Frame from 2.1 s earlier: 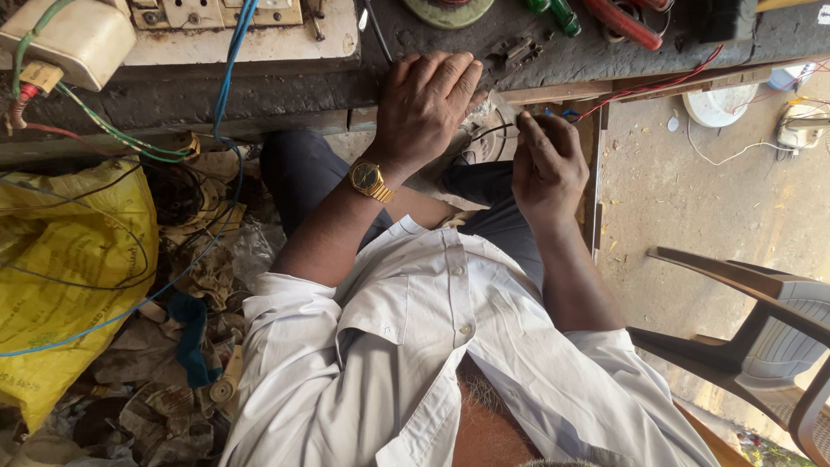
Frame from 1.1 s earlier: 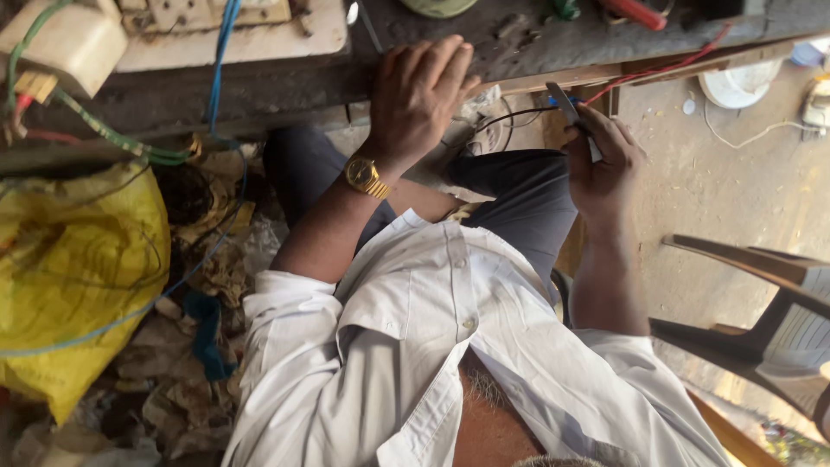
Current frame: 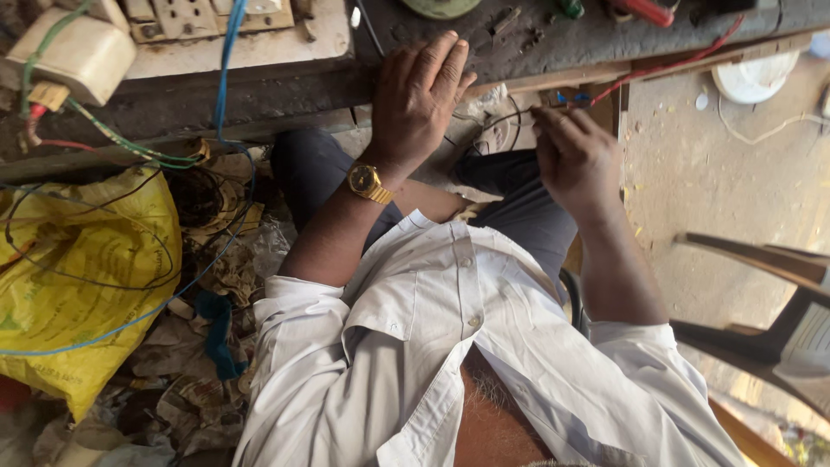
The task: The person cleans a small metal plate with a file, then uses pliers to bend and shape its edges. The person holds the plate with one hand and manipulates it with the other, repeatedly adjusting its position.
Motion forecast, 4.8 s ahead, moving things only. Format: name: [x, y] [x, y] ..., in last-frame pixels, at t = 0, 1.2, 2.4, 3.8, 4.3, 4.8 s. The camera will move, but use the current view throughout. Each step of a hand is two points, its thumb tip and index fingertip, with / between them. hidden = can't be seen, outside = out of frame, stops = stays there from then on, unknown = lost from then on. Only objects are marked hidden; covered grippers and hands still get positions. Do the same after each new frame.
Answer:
flat metal file blade: [545, 119] hidden [530, 113] [497, 122] [535, 170] [539, 176]
small dark plate with brass channels: [507, 23] [507, 23] [507, 23] [487, 159] [472, 127] [474, 135]
left hand: [472, 77]/[463, 41] [458, 99]/[451, 66] [449, 109]/[440, 97] [448, 157]/[455, 130] [414, 118]/[415, 101] [411, 128]/[416, 107]
right hand: [540, 123]/[535, 109] [538, 100]/[530, 85] [528, 155]/[527, 139] [505, 161]/[518, 131] [515, 173]/[535, 154] [530, 167]/[539, 148]

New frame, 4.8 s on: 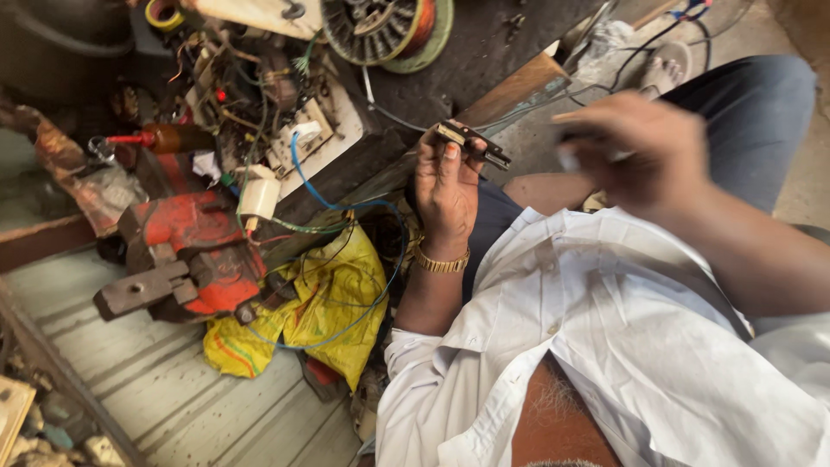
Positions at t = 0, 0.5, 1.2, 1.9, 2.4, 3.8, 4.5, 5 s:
flat metal file blade: [580, 148] [504, 150] [490, 142] [521, 137] [515, 122] [537, 142] [529, 153] [596, 151]
small dark plate with brass channels: [473, 144] [480, 144] [481, 145] [503, 124] [500, 116] [498, 136] [506, 140] [470, 160]
left hand: [453, 148]/[450, 130] [480, 161]/[477, 141] [488, 152]/[490, 140] [524, 134]/[525, 112] [520, 138]/[523, 115] [513, 141]/[516, 125] [517, 139]/[518, 123] [466, 153]/[463, 134]
right hand: [571, 140]/[559, 122] [507, 167]/[504, 135] [500, 163]/[497, 129] [527, 132]/[507, 114] [516, 122]/[505, 102] [536, 145]/[525, 123] [535, 151]/[527, 135] [594, 143]/[607, 121]

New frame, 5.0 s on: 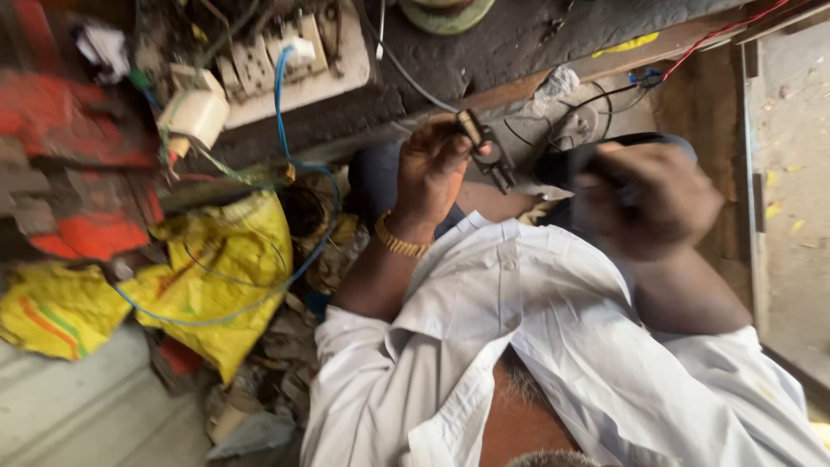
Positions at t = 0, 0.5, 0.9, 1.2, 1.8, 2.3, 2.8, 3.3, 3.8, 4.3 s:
flat metal file blade: [586, 175] [572, 179] [516, 176] [501, 155] [518, 163] [510, 172] [528, 184] [598, 155] [592, 161] [557, 181]
small dark plate with brass channels: [486, 150] [473, 158] [481, 164] [481, 161] [501, 174] [484, 157] [495, 164] [483, 156] [479, 237] [535, 159]
left hand: [461, 145]/[462, 126] [451, 157]/[451, 144] [464, 163]/[466, 150] [472, 169]/[476, 158] [493, 171]/[496, 163] [480, 164]/[482, 157] [476, 155]/[477, 143] [459, 148]/[463, 135] [510, 241]/[508, 230] [524, 176]/[531, 119]
right hand: [584, 168]/[606, 152] [570, 162]/[586, 147] [506, 186]/[512, 158] [494, 173]/[507, 142] [508, 174]/[522, 148] [503, 178]/[513, 150] [530, 193]/[531, 169] [599, 134]/[617, 125] [594, 142]/[612, 135] [553, 165]/[569, 144]

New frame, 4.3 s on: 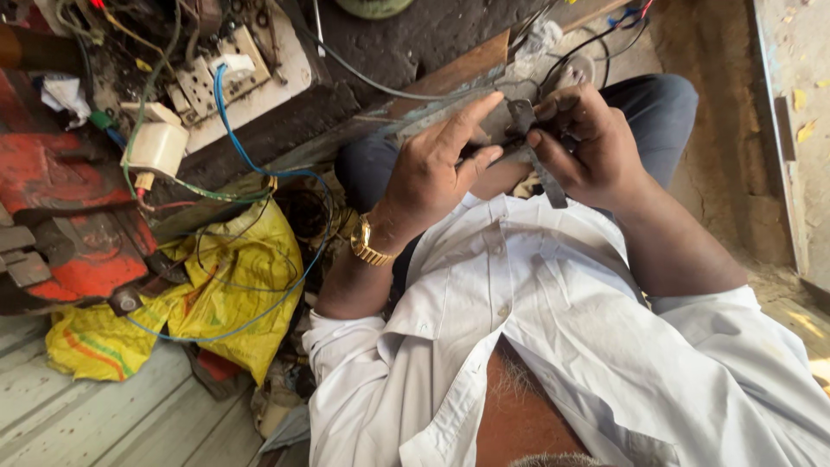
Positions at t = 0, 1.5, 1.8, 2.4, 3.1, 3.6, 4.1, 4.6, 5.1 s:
flat metal file blade: [537, 153] [557, 123] [547, 145] [494, 143] [496, 140] [489, 110] [498, 116] [478, 96] [497, 125]
small dark plate with brass channels: [508, 134] [424, 94] [420, 96] [435, 100] [435, 98] [455, 96] [437, 89] [453, 95] [443, 92]
left hand: [499, 154]/[493, 93] [432, 119]/[441, 101] [426, 121]/[435, 104] [443, 129]/[452, 110] [449, 120]/[459, 105] [463, 124]/[468, 106] [461, 117]/[464, 97] [461, 122]/[467, 107] [454, 117]/[463, 101]
right hand: [530, 136]/[544, 112] [546, 93]/[556, 70] [530, 158]/[541, 113] [516, 160]/[515, 139] [515, 151]/[505, 129] [522, 142]/[514, 117] [522, 153]/[511, 128] [517, 142]/[509, 115] [523, 148]/[512, 124]

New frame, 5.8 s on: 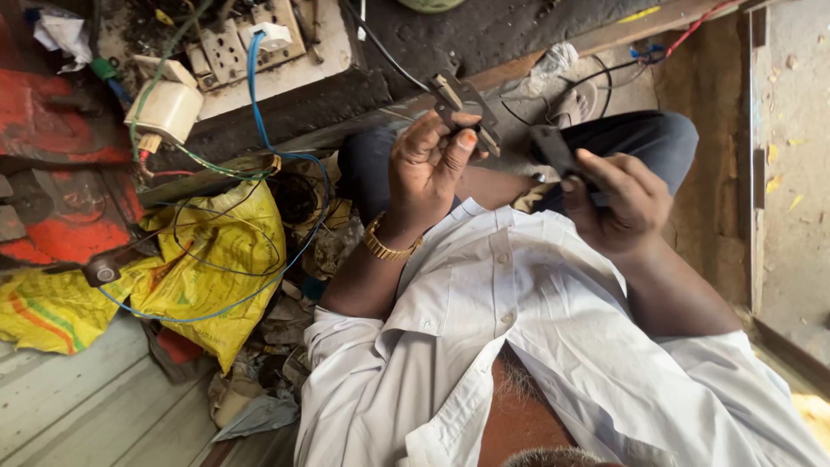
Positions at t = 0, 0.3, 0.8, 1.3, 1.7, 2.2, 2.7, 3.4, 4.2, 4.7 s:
flat metal file blade: [560, 156] [522, 158] [518, 152] [524, 126] [522, 133] [521, 154] [516, 141] [516, 148] [629, 112] [594, 144]
small dark plate with brass channels: [466, 113] [470, 117] [473, 123] [494, 113] [490, 114] [472, 115] [484, 123] [467, 115] [475, 120] [504, 131]
left hand: [471, 138]/[478, 121] [475, 144]/[482, 127] [482, 149]/[489, 132] [493, 142]/[501, 122] [490, 144]/[499, 128] [478, 137]/[486, 122] [488, 149]/[495, 133] [475, 141]/[483, 125] [474, 141]/[484, 128] [500, 156]/[508, 144]
right hand: [570, 173]/[583, 152] [542, 179]/[543, 157] [538, 180]/[533, 150] [549, 164]/[546, 137] [547, 169]/[544, 141] [541, 183]/[535, 153] [540, 172]/[532, 142] [541, 176]/[534, 151] [623, 155]/[663, 91] [555, 149]/[574, 132]

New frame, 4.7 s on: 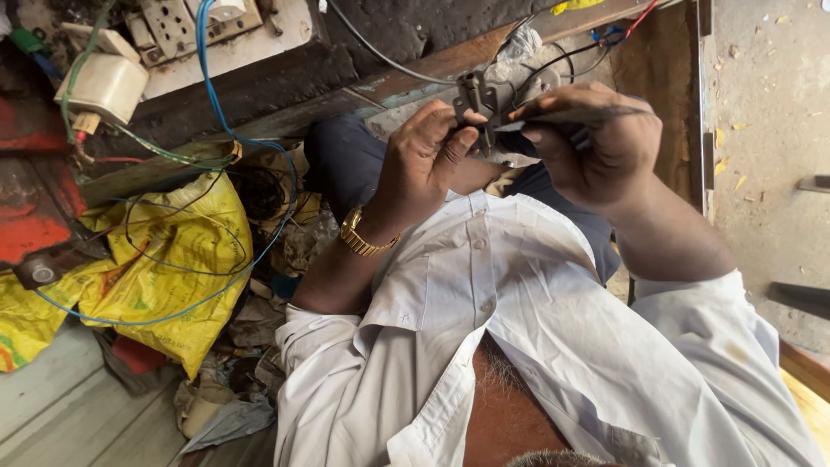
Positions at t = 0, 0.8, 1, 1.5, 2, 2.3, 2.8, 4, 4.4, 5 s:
flat metal file blade: [571, 118] [557, 102] [566, 98] [560, 107] [548, 112] [548, 121] [535, 122] [549, 109] [550, 110] [546, 120]
small dark plate with brass channels: [477, 108] [479, 100] [483, 101] [482, 105] [481, 104] [481, 104] [476, 101] [464, 98] [469, 100] [433, 88]
left hand: [475, 135]/[482, 122] [474, 128]/[482, 118] [475, 128]/[482, 119] [472, 129]/[479, 122] [472, 126]/[477, 118] [471, 124]/[477, 115] [469, 126]/[478, 119] [459, 123]/[470, 117] [462, 125]/[475, 119] [432, 114]/[446, 105]
right hand: [531, 125]/[550, 106] [510, 121]/[534, 105] [517, 118]/[540, 99] [519, 115]/[536, 101] [509, 126]/[531, 112] [504, 130]/[535, 116] [501, 132]/[520, 118] [504, 125]/[525, 107] [513, 117]/[525, 104] [518, 129]/[525, 116]

